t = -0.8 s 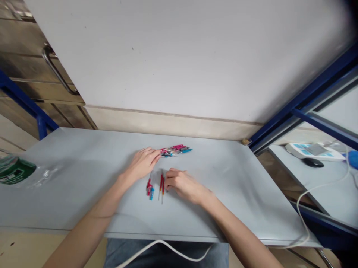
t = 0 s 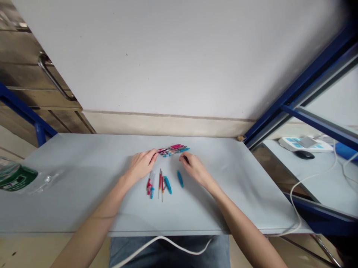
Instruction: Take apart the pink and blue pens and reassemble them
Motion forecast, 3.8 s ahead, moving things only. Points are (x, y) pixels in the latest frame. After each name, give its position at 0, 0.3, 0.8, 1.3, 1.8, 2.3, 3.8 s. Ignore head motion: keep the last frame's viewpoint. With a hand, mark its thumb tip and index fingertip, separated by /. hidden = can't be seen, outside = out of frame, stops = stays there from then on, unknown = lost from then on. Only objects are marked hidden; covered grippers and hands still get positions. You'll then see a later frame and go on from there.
gray pen grip section: (185, 159) (187, 162) (183, 177) (174, 179) stops
clear pen barrel with gray clip: hidden hidden hidden (163, 160) (166, 160) (144, 176) (148, 178)
dark ink refill: hidden hidden hidden (172, 156) (175, 155) (184, 156) (179, 161)
blue pen grip section: (180, 179) (180, 179) (180, 179) (171, 181) stops
left hand: (157, 155)/(156, 159) (156, 156)/(156, 160) (157, 156)/(156, 160) (165, 161)/(166, 164) (165, 162)/(165, 162) (154, 163)/(152, 164) (156, 166)/(152, 168)
right hand: (183, 160)/(181, 164) (187, 165)/(186, 170) (183, 166)/(186, 170) (178, 154)/(178, 152) (184, 150)/(183, 151) (189, 146)/(190, 149) (181, 153)/(183, 156)

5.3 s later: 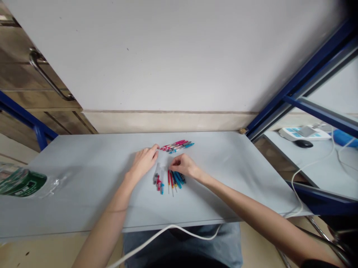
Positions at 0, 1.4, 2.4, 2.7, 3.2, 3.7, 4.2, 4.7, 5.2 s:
left hand: (157, 152)/(159, 149) (163, 167)/(162, 167) (163, 160)/(163, 163) (162, 161)/(160, 164) (157, 151)/(159, 154) (168, 151)/(169, 151) (169, 152)/(170, 155) (160, 154)/(164, 157) (157, 155)/(162, 156)
right hand: (171, 168)/(172, 170) (191, 150)/(187, 150) (190, 151)/(186, 150) (188, 149)/(183, 146) (180, 150)/(180, 149) (176, 150)/(176, 150) (175, 153)/(176, 156) (172, 153)/(170, 153) (172, 155)/(168, 149)

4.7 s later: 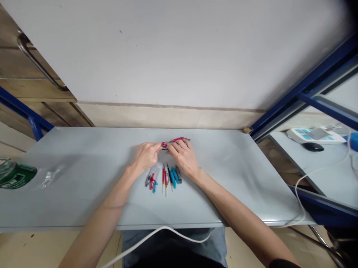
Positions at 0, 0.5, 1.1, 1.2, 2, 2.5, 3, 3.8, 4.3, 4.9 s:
left hand: (155, 151)/(159, 154) (152, 152)/(157, 154) (154, 152)/(160, 153) (155, 153)/(160, 154) (159, 149)/(168, 144) (152, 147)/(156, 151) (147, 147)/(152, 151) (149, 147)/(152, 152) (151, 147)/(153, 152) (153, 147)/(153, 154)
right hand: (168, 151)/(166, 150) (167, 154)/(164, 147) (169, 152)/(166, 147) (169, 151)/(167, 150) (178, 149)/(167, 145) (182, 144)/(178, 146) (169, 162)/(167, 165) (170, 169)/(170, 172) (177, 174)/(177, 168) (177, 172)/(176, 167)

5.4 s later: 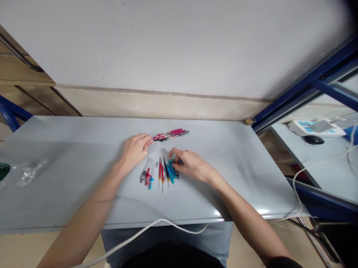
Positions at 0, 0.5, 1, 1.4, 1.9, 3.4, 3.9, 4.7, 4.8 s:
blue pen grip section: hidden hidden hidden (179, 158) hidden (182, 150) (173, 153) (175, 157) (175, 157)
right hand: (176, 165)/(169, 159) (177, 163)/(170, 157) (175, 161)/(170, 156) (175, 159)/(170, 154) (175, 158)/(168, 156) (184, 152)/(173, 142) (179, 157)/(173, 152) (180, 162)/(172, 156) (180, 163)/(172, 156)

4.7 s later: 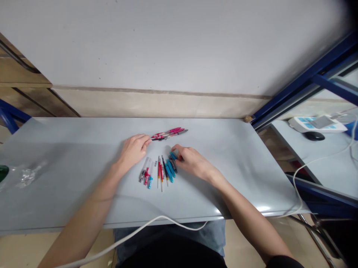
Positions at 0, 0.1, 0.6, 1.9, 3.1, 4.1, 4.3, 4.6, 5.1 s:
blue pen grip section: (173, 156) (174, 156) (173, 156) (175, 163) stops
dark ink refill: (156, 139) (156, 139) (156, 139) (163, 169) (163, 174) (162, 174) (162, 173) (161, 170) (161, 170)
left hand: (148, 141)/(148, 147) (148, 140)/(148, 147) (148, 141)/(148, 147) (149, 137)/(154, 131) (147, 137)/(152, 129) stops
right hand: (179, 161)/(171, 155) (179, 162)/(171, 155) (177, 161)/(171, 154) (164, 150)/(168, 159) (162, 163)/(166, 168) (159, 168)/(166, 177) (159, 165)/(167, 174) (166, 152)/(164, 155) (156, 165)/(156, 165)

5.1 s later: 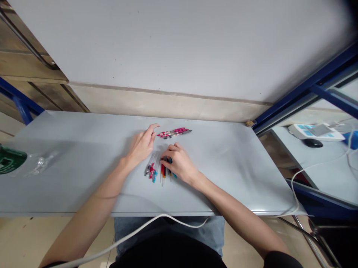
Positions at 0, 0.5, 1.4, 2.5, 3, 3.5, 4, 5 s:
left hand: (154, 134)/(159, 127) (154, 132)/(158, 132) (157, 147)/(159, 141) (158, 147)/(155, 150) (158, 147)/(154, 151) (158, 148)/(154, 153) (157, 147)/(157, 149) (151, 147)/(151, 149)
right hand: (161, 161)/(161, 161) (184, 140)/(181, 143) (184, 142)/(180, 144) (183, 143)/(180, 145) (184, 143)/(180, 145) (184, 144)/(180, 146) (165, 169)/(165, 173) (160, 182)/(163, 185)

